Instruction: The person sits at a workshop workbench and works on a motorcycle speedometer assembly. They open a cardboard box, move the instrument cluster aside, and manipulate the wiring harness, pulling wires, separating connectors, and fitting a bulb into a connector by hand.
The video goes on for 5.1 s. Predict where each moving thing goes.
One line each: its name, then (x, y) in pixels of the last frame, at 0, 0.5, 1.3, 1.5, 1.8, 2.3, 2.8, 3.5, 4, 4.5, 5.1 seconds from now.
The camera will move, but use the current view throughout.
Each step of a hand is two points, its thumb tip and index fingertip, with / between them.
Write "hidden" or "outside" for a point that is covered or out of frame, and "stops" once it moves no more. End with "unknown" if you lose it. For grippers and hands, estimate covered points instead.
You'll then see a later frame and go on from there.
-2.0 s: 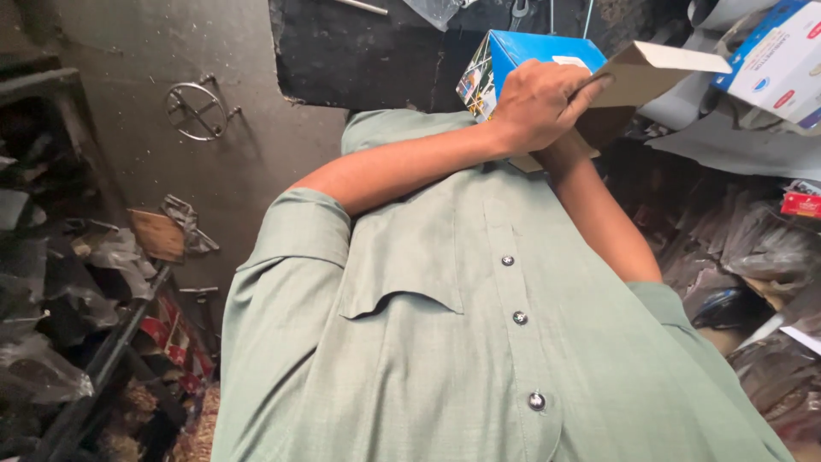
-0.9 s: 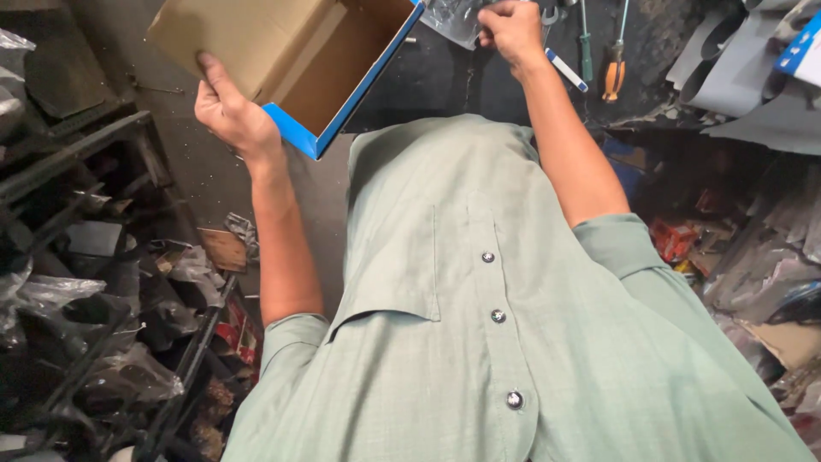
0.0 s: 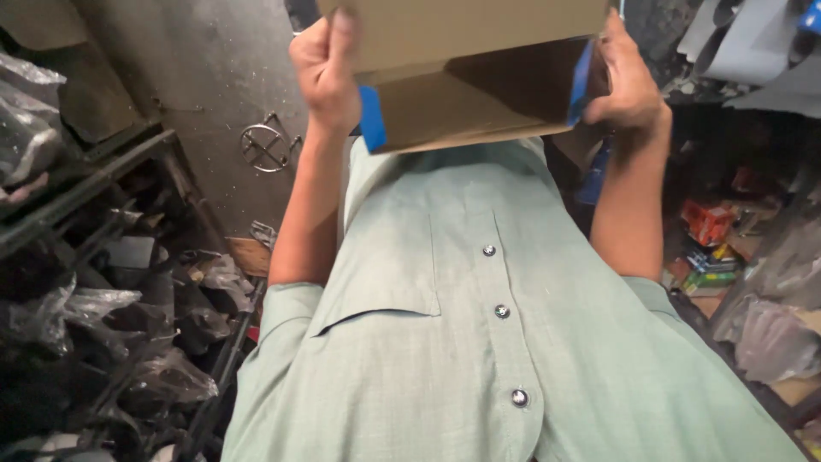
blue and white cardboard box: (472, 77) (657, 76) outside stops
orange Livfast battery box: (706, 221) (706, 221) (706, 221) (706, 221) (706, 221) (706, 221) (754, 193) (639, 42) (619, 5) (631, 12) (633, 17)
left hand: (336, 17)/(354, 52) outside (599, 39)/(587, 15) (608, 32)/(592, 15) (640, 48)/(632, 36) (690, 66)/(669, 52) (670, 44)/(639, 34) (645, 55)/(625, 24) (635, 73)/(613, 15) (623, 69)/outside (652, 41)/outside
right hand: (582, 104)/outside (663, 105)/(683, 93) (574, 137)/(584, 140) (561, 154)/(565, 159) (586, 159)/(590, 164) outside (820, 152)/outside (743, 50)/(794, 25) (666, 4)/outside (658, 1)/outside (653, 33)/(649, 22)

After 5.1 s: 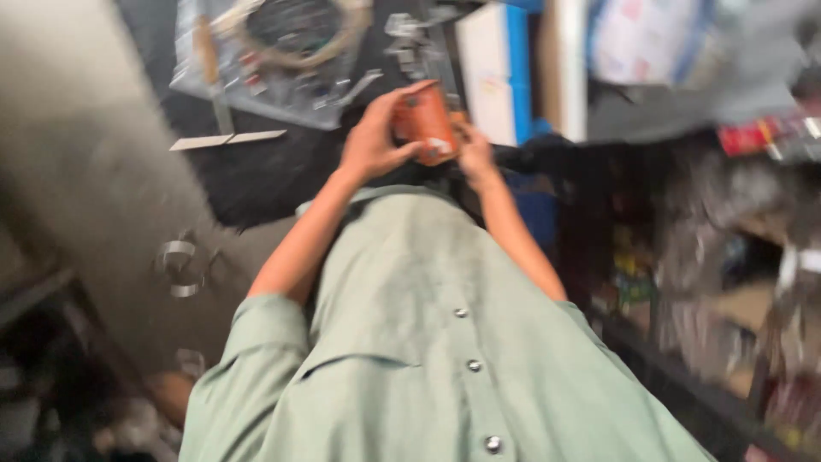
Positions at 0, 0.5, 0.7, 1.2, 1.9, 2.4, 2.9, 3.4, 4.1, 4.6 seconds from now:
orange Livfast battery box: (426, 123) (413, 31) stops
grey wire with alligator clip: hidden hidden hidden hidden hidden hidden (777, 119) (596, 97) (374, 114) (365, 103)
purple wire with alligator clip: hidden hidden hidden hidden hidden hidden hidden (663, 95) (343, 146) (328, 140)
left hand: (421, 146)/(404, 87) (419, 132)/(403, 124) (435, 142)/(415, 132) (479, 130)/(458, 112) (495, 126)/(472, 116) (493, 128)/(467, 120) (479, 137)/(457, 131) (561, 144)/(551, 97) (320, 175)/(324, 167) (322, 157)/(325, 154)
right hand: (452, 131)/(449, 123) (577, 157)/(574, 153) (708, 158)/(709, 159) (795, 154)/(794, 166) outside outside (764, 111)/(759, 126) (581, 107)/(587, 84) (371, 84)/(376, 45) (370, 53)/(378, 33)

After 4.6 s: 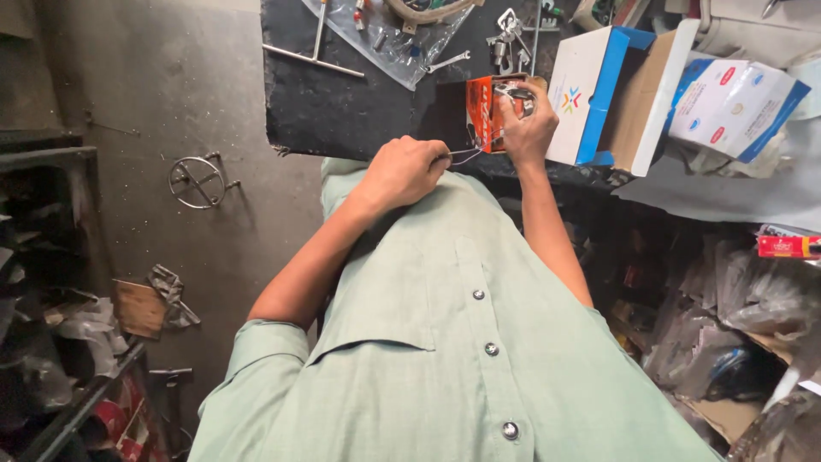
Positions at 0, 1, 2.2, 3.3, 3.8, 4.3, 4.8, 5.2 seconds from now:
grey wire with alligator clip: (490, 135) (529, 96) (530, 83) hidden hidden (408, 76) stops
purple wire with alligator clip: (475, 153) (524, 152) (540, 145) (427, 121) stops
orange plastic chair: hidden hidden hidden (334, 376) (235, 396) (265, 366) (202, 303) (208, 276)
left hand: (445, 163)/(444, 160) (452, 81)/(445, 74) (441, 91)/(434, 74) (341, 356)/(301, 356) (286, 368)/(251, 367) (238, 360)/(238, 385) (210, 279)/(194, 301) (216, 230)/(209, 250)
right hand: (504, 98)/(518, 85) (549, 166)/(561, 138) (561, 115)/(572, 111) (468, 223)/(473, 220) (452, 216)/(459, 214) (382, 221)/(388, 221) (391, 268)/(395, 272) (404, 268)/(393, 272)

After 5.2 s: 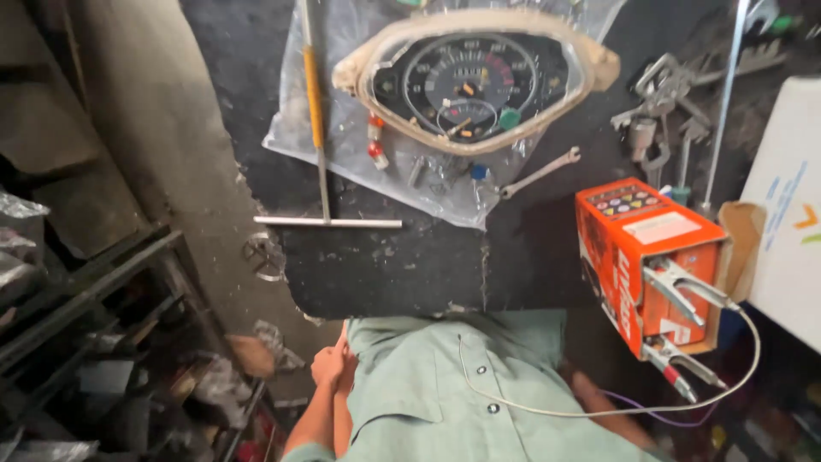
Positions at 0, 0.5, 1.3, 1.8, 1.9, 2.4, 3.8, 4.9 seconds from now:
orange Livfast battery box: (654, 269) (654, 269) (654, 269) (772, 258) (737, 245) outside outside outside
grey wire with alligator clip: (725, 391) (725, 391) (725, 391) (725, 391) (725, 391) hidden (786, 247) (790, 200)
orange plastic chair: (344, 385) (337, 329) (322, 356) stops
clear speedometer cover with beige rim: (475, 81) (475, 81) (475, 81) (475, 81) (475, 81) (475, 81) (475, 81) (604, 123)
left hand: (343, 336)/(339, 351) (317, 308)/(321, 324) (313, 322)/(275, 306) (502, 323)/(520, 284) (495, 344)/(527, 303) (572, 295)/(570, 287) (563, 249)/(574, 223) (490, 192)/(552, 32)
right hand: (559, 358)/(542, 354) (573, 293)/(580, 301) (550, 345)/(546, 317) (650, 253)/(712, 252) (641, 239)/(700, 241) (712, 155)/outside (562, 239)/(569, 229) (622, 184)/(639, 192)

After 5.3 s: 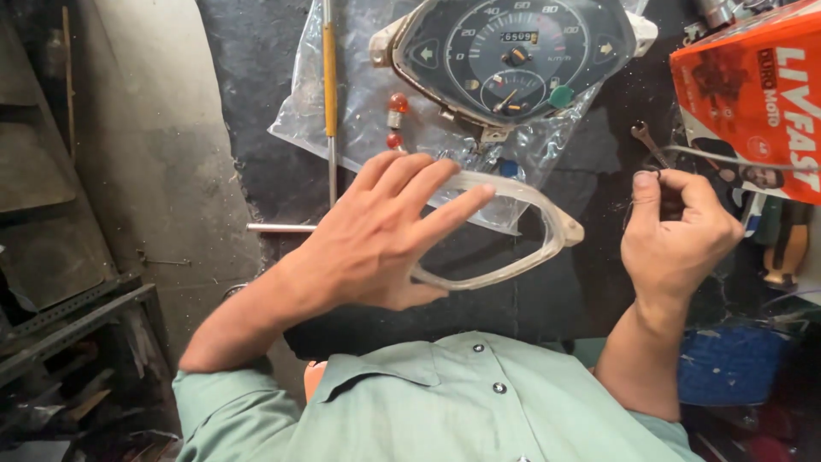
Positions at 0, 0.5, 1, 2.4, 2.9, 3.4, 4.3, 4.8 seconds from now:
grey wire with alligator clip: (738, 160) (740, 151) (733, 163) (739, 155) (748, 161) (743, 160) (753, 140) (765, 137)
clear speedometer cover with beige rim: (481, 231) (462, 234) stops
black speedometer dial unit: (517, 55) (517, 55) (517, 55) hidden (510, 64) (494, 52) (458, 27) (530, 74)
left hand: (440, 289)/(487, 182) (474, 221)/(495, 155) (491, 123)/(507, 78) unknown
right hand: (646, 182)/(653, 185) (645, 180)/(653, 186) (640, 184)/(648, 189) (621, 182)/(636, 185) (624, 183)/(637, 186) (627, 186)/(638, 187) (629, 178)/(644, 178) (638, 175)/(651, 179)

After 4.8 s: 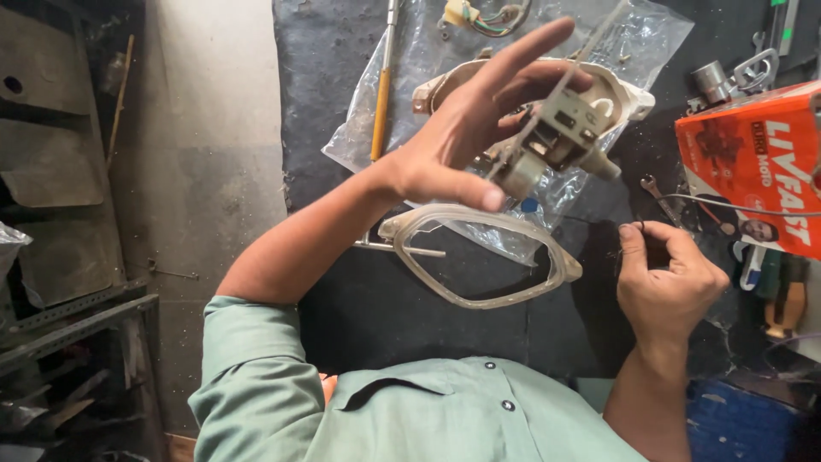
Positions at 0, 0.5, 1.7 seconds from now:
black speedometer dial unit: (558, 122) (578, 116) (567, 136)
left hand: (498, 212)/(546, 34) (525, 236)/(555, 58) (517, 228)/(532, 49)

